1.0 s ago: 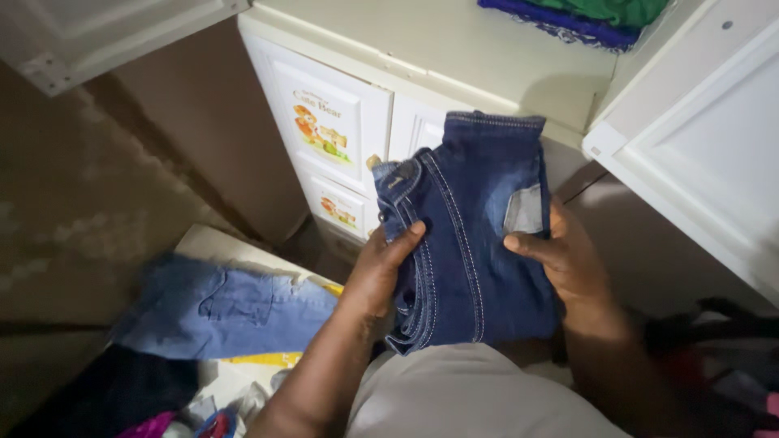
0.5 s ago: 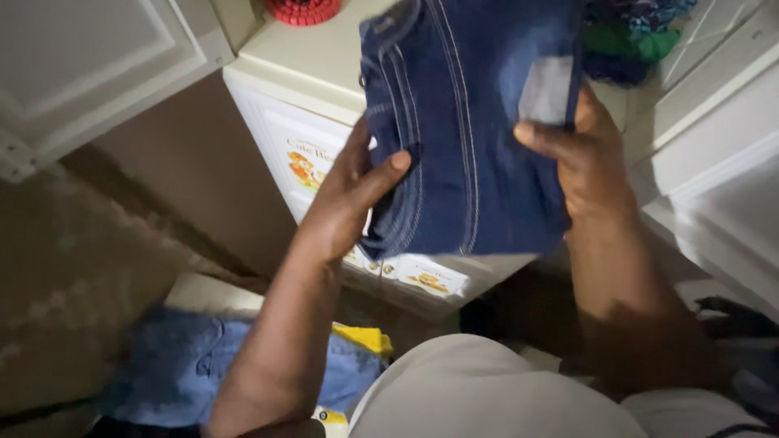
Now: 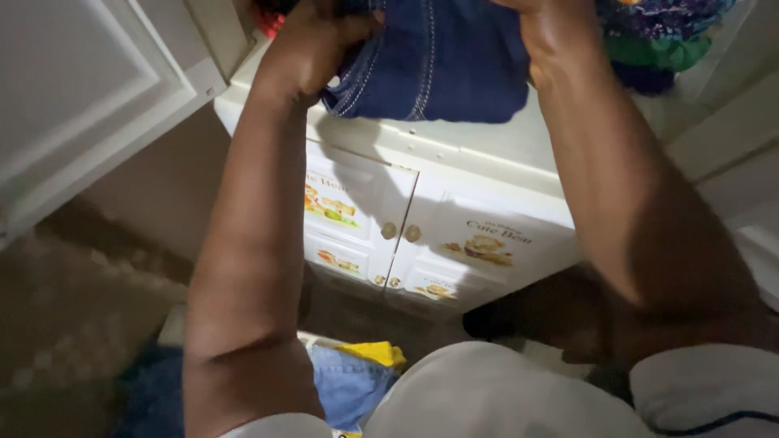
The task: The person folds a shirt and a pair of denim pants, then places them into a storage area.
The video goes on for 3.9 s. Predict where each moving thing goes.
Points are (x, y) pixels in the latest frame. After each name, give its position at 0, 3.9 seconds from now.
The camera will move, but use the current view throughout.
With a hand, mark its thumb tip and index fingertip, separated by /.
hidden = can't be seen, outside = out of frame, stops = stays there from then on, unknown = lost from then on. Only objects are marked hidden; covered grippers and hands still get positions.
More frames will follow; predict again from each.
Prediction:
folded dark blue denim pants: (428, 51) (463, 68)
left hand: (376, 21)/(378, 4) (455, 107)/(471, 46)
right hand: outside (457, 82)/(483, 49)

